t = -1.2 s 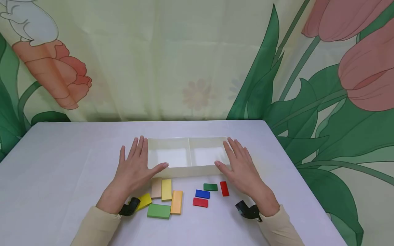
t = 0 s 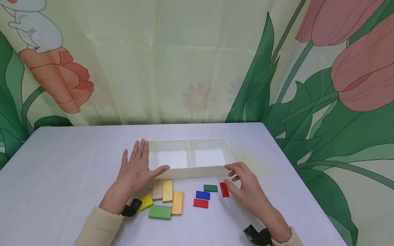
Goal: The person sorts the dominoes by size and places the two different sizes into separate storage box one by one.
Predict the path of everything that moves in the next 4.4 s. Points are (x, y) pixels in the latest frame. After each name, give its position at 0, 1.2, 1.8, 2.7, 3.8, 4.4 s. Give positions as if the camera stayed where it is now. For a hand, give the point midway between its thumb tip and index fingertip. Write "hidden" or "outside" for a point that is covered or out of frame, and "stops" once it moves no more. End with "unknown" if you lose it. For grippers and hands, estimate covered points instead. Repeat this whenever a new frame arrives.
small red domino: (224, 189) (223, 185) (224, 182) (217, 162) (203, 153) (195, 153)
right hand: (227, 176) (221, 188) (221, 185) (216, 166) (203, 154) (195, 154)

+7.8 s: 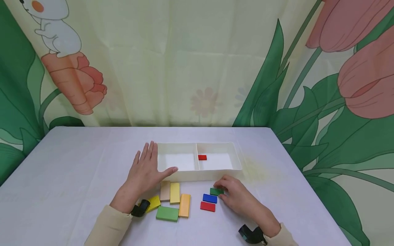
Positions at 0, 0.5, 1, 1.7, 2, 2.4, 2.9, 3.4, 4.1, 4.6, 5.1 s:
small dark green domino: (217, 192) (217, 192) (218, 187) (216, 177) (214, 169) (211, 162) (206, 161) stops
right hand: (217, 194) (217, 194) (218, 190) (218, 179) (215, 171) (212, 164) (208, 162) (205, 162) (203, 162) (208, 158) (218, 163)

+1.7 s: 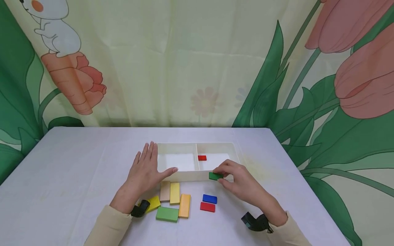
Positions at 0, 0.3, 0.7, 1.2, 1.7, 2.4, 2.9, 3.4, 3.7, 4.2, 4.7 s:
small dark green domino: (215, 176) (214, 169) (210, 162) (206, 160) stops
right hand: (217, 179) (215, 170) (212, 163) (207, 162) (204, 162) (203, 162) (208, 158) (218, 163) (222, 166) (221, 177) (215, 191)

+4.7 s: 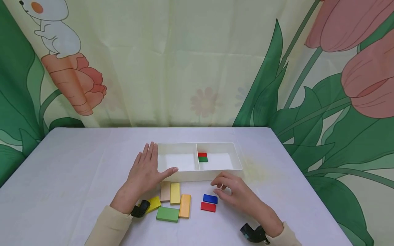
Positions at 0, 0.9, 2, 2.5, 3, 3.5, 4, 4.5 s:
small blue domino: (211, 199) (211, 196) (211, 192) (211, 186) (212, 179) (212, 168) (209, 162) (206, 162)
right hand: (214, 191) (210, 199) (209, 196) (212, 189) (212, 182) (212, 170) (209, 164) (206, 164)

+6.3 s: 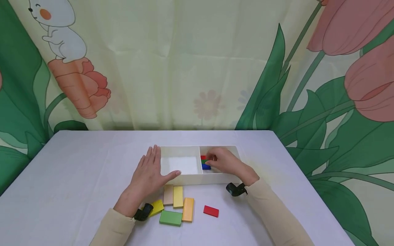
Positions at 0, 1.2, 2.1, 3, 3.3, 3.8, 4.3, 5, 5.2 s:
small red domino: (211, 211) (211, 211) (211, 211) (212, 210) (212, 209) (211, 206) (213, 196) (215, 182) (216, 178)
right hand: (208, 164) (223, 183) (218, 200) (210, 211) (211, 210) (211, 207) (213, 198) (216, 185) (217, 180)

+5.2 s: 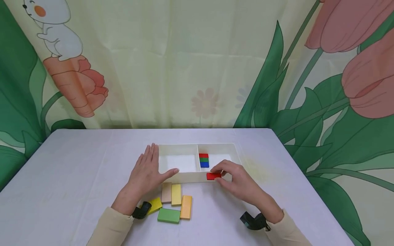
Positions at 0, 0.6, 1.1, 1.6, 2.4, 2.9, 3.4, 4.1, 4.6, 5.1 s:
small red domino: (214, 176) (212, 166) (207, 165) (206, 167) stops
right hand: (215, 178) (214, 168) (208, 165) (205, 169) (206, 170) (206, 169) (210, 161) (229, 153) stops

